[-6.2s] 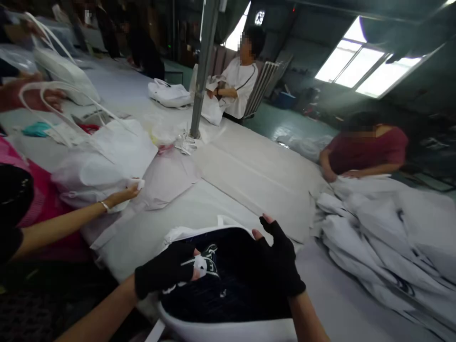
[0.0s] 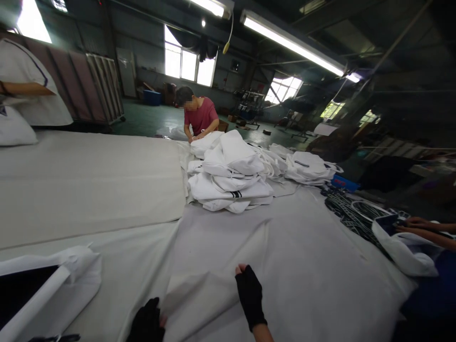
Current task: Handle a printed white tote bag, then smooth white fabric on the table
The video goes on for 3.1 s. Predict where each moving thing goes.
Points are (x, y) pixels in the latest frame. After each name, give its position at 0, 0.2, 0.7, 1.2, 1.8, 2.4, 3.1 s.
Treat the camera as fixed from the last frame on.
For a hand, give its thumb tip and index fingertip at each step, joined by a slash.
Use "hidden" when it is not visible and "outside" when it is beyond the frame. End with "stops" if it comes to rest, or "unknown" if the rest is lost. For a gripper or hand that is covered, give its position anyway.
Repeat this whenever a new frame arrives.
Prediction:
large white fabric sheet: (278, 266) (275, 262) (268, 271) (261, 280) (271, 275) (277, 274) (277, 278)
right hand: (239, 269)/(239, 268) (225, 251)/(226, 251) unknown

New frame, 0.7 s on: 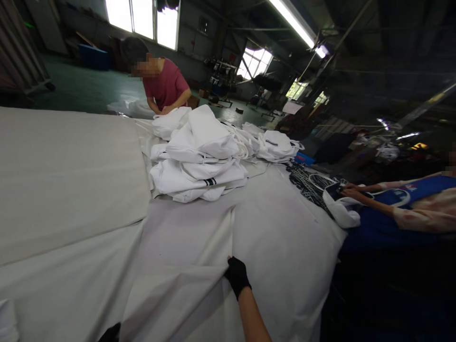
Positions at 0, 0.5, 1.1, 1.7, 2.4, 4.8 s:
large white fabric sheet: (245, 258) (238, 267) (248, 259) (253, 255) (253, 258) (248, 270)

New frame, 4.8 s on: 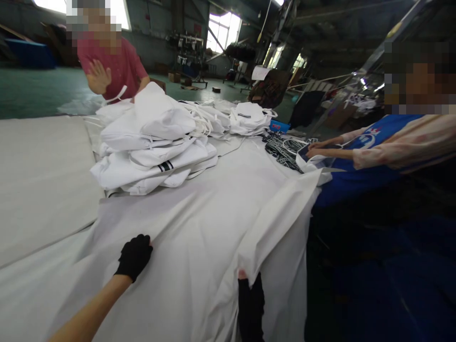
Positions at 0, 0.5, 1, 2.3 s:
large white fabric sheet: (210, 242) (203, 240) (215, 228) (208, 238)
left hand: (148, 244)/(148, 242) (150, 241)/(148, 242) (167, 267)/(173, 253) (176, 277)/(172, 284)
right hand: (239, 269)/(248, 266) (237, 265)/(237, 270) (231, 268)/(233, 260) (217, 270)/(219, 278)

